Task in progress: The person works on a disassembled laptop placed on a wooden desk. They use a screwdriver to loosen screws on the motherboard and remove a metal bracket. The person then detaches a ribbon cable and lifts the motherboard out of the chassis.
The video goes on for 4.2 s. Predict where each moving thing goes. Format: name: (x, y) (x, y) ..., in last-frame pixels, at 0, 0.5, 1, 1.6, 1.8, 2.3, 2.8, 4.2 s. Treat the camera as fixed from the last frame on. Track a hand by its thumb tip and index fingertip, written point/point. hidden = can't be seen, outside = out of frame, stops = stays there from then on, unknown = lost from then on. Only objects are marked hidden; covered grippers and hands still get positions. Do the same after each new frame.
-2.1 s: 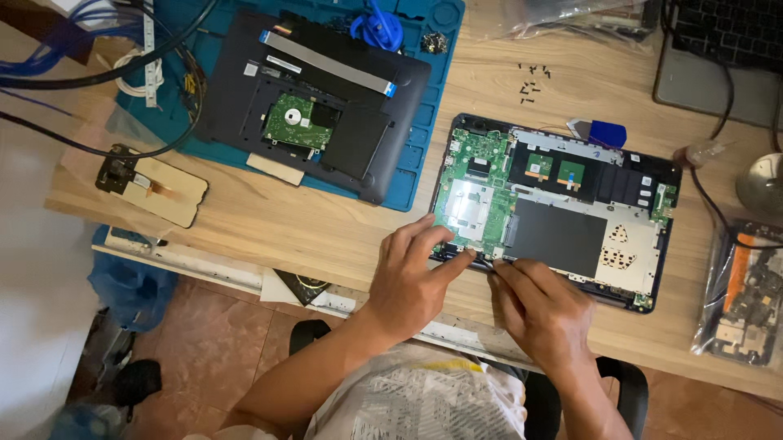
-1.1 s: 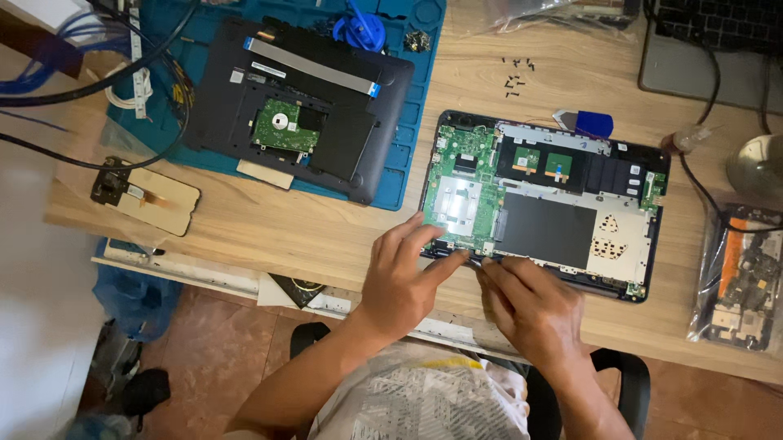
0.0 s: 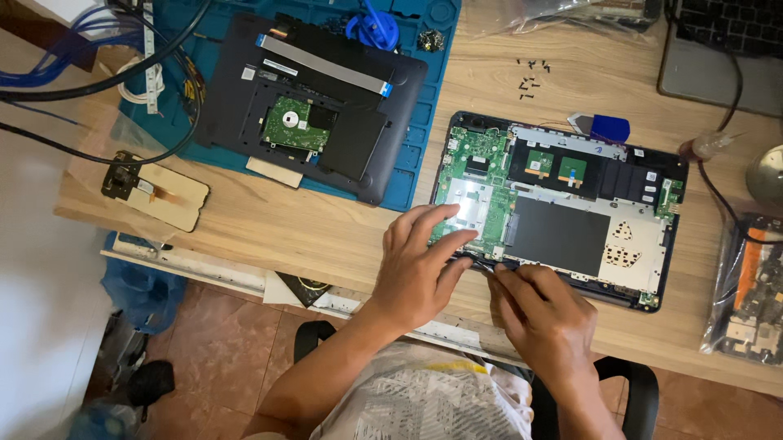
slim gray precision screwdriver: (487, 270) (489, 270) (491, 269) (530, 281) (534, 279) (498, 276) (504, 266) (492, 278)
left hand: (469, 260)/(475, 239) (468, 247)/(471, 249) (467, 263)/(473, 258) (462, 261)/(467, 255) (462, 265)/(457, 228) (458, 261)/(453, 224) (408, 244)/(420, 213) (417, 252)/(429, 231)
right hand: (494, 279)/(499, 270) (497, 277)/(500, 270) (500, 278)/(503, 272) (523, 284)/(527, 272) (527, 284)/(539, 270) (477, 278)/(489, 258) (470, 255)/(480, 238) (458, 270)/(474, 241)

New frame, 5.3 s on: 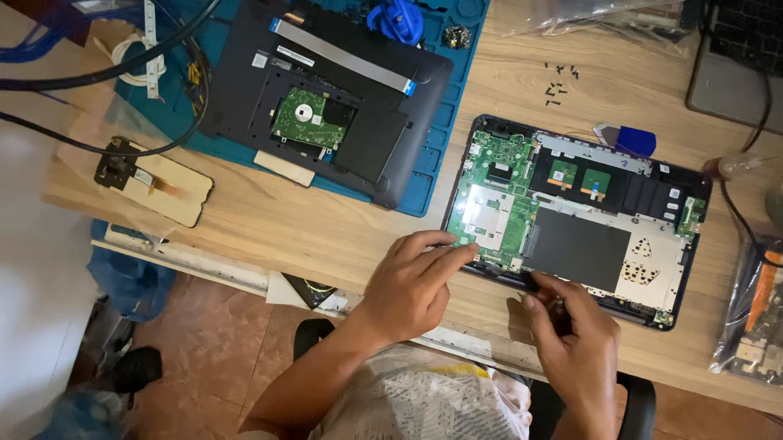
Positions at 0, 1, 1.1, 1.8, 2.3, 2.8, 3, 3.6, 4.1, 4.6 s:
slim gray precision screwdriver: (551, 302) (708, 323) (697, 312) (671, 276) (612, 250) (613, 253) (613, 254) (616, 158) (590, 135) (546, 125)
left hand: (442, 273)/(475, 249) (471, 228)/(486, 194) (482, 195)/(506, 157) (488, 201)/(507, 168) (499, 141)/(535, 133) (519, 140)/(525, 143) (514, 133)/(511, 146) (510, 146)/(522, 123) (499, 155)/(517, 127) (497, 156)/(519, 126)
right hand: (530, 300)/(536, 277) (685, 327)/(723, 322) (678, 321)/(707, 308) (666, 288)/(689, 273) (613, 264)/(624, 249) (611, 264)/(623, 249) (612, 265)/(639, 250) (624, 173)/(631, 158) (588, 143)/(584, 131) (550, 140)/(534, 115)

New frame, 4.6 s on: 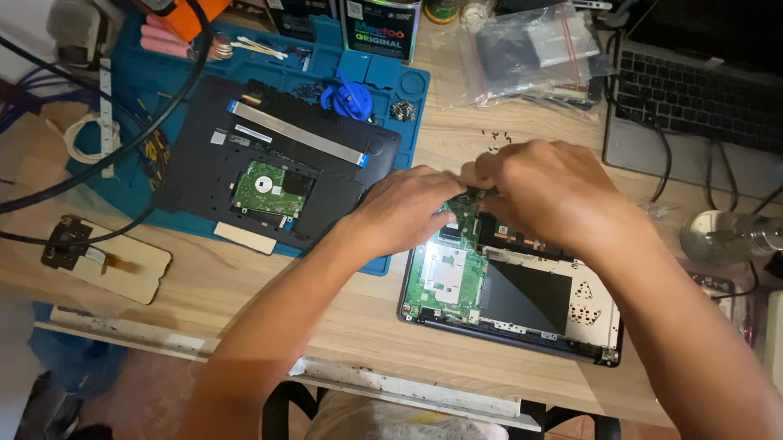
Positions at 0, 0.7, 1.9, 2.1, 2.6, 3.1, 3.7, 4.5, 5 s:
slim gray precision screwdriver: (487, 192) hidden (491, 194) (492, 193) (506, 190) (579, 176) (601, 205) (472, 201) (467, 194)
left hand: (449, 218)/(466, 190) (452, 217)/(461, 193) (449, 215)/(466, 188) (449, 214)/(466, 188) (453, 212)/(466, 188) (474, 184)/(484, 176) (461, 157)/(445, 166) (399, 220)/(413, 219) (394, 226)/(417, 218)
right hand: (492, 205)/(477, 182) (495, 187)/(481, 173) (502, 201)/(487, 171) (506, 197)/(496, 167) (519, 200)/(502, 178) (558, 184)/(564, 168) (598, 210)/(606, 207) (474, 209)/(470, 200) (468, 201)/(464, 190)

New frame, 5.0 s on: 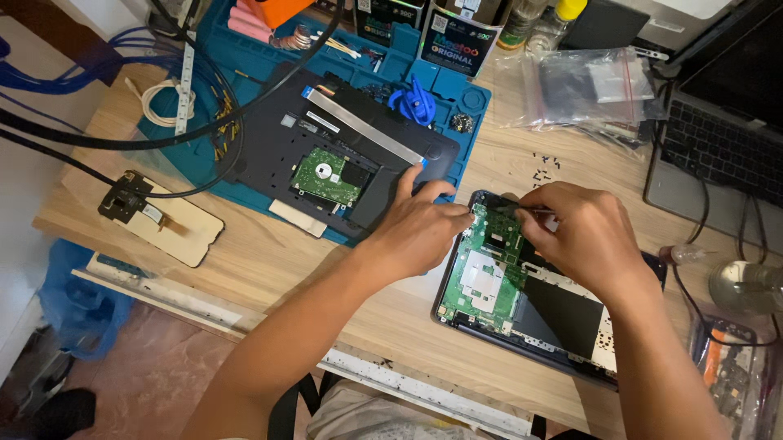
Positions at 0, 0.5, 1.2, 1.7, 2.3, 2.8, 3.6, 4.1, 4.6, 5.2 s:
slim gray precision screwdriver: (526, 209) (526, 205) hidden hidden (512, 192) (523, 198) (542, 206) (664, 241) (611, 302) (578, 305)
left hand: (445, 230)/(468, 226) (442, 229)/(469, 225) (454, 228)/(472, 222) (452, 232)/(470, 226) (453, 229)/(472, 224) (453, 228)/(473, 223) (473, 221)/(488, 193) (505, 176)/(512, 162) (493, 159)/(492, 171) (477, 235)/(482, 221)
right hand: (526, 216)/(523, 205) (526, 212)/(524, 206) (503, 197)/(502, 191) (514, 196)/(509, 192) (502, 204)/(513, 179) (500, 194)/(509, 183) (545, 218)/(545, 202) (645, 241)/(656, 235) (625, 313)/(631, 303) (580, 315)/(583, 309)

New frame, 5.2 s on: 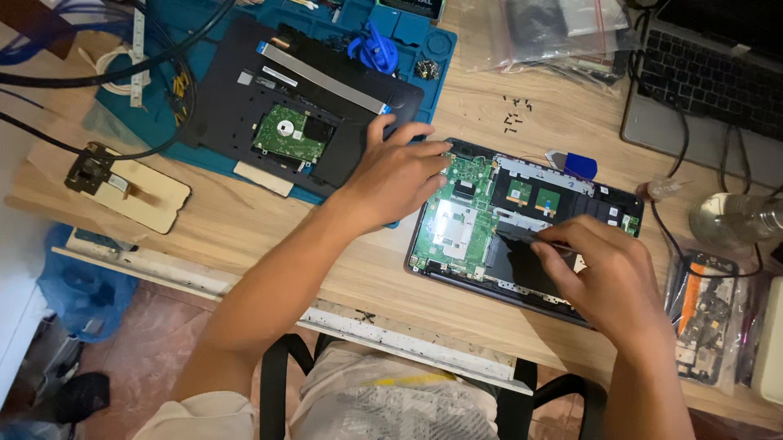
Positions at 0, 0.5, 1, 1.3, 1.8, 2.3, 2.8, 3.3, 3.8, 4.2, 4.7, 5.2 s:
slim gray precision screwdriver: (538, 237) (503, 220) (506, 220) (509, 216) (515, 216) (518, 225) (529, 229) (601, 230) (604, 278) (542, 308) (515, 294) (505, 289)
left hand: (441, 180)/(447, 166) (443, 181)/(445, 170) (439, 180)/(442, 171) (441, 184)/(444, 173) (439, 186)/(442, 176) (440, 184)/(442, 175) (475, 200)/(489, 179) (504, 205)/(514, 198) (440, 115)/(444, 124) (447, 112)/(453, 119) (470, 180)/(458, 166) (470, 198)/(471, 176)
right hand: (539, 246)/(544, 241) (512, 230)/(531, 232) (507, 231)/(520, 207) (523, 215)/(526, 206) (523, 231)/(518, 202) (527, 239)/(518, 207) (540, 241)/(534, 225) (597, 234)/(613, 229) (597, 286)/(603, 278) (536, 309)/(538, 304) (510, 299)/(519, 298) (520, 284)/(491, 286)

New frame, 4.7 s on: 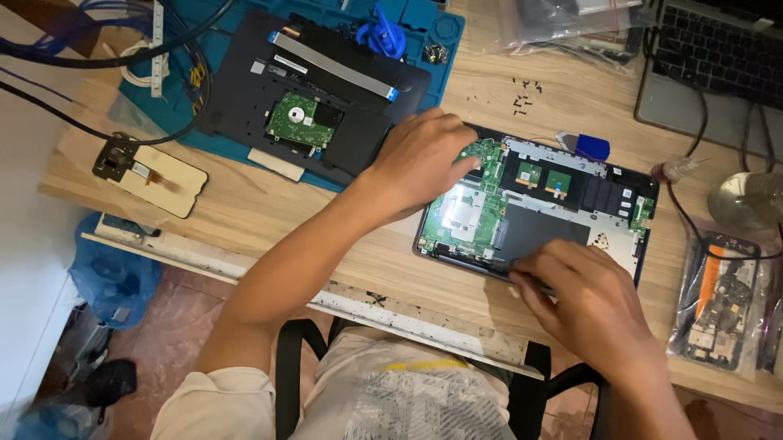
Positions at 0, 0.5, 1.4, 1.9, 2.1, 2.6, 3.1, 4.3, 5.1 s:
slim gray precision screwdriver: (519, 270) (510, 266) (493, 258) (498, 256) (495, 256) (501, 253) (519, 252) (550, 266) (456, 252)
left hand: (476, 161)/(464, 148) (475, 178)/(476, 156) (476, 189)/(475, 174) (478, 195)/(479, 180) (481, 197)/(480, 182) (481, 201)/(483, 186) (487, 201)/(491, 191) (442, 98)/(459, 105) (402, 265)/(421, 250)
right hand: (515, 276)/(523, 274) (525, 261)/(495, 263) (516, 268)/(488, 246) (489, 270)/(498, 238) (503, 265)/(492, 246) (490, 267)/(503, 237) (523, 265)/(524, 256) (547, 280)/(553, 264) (461, 246)/(461, 248)

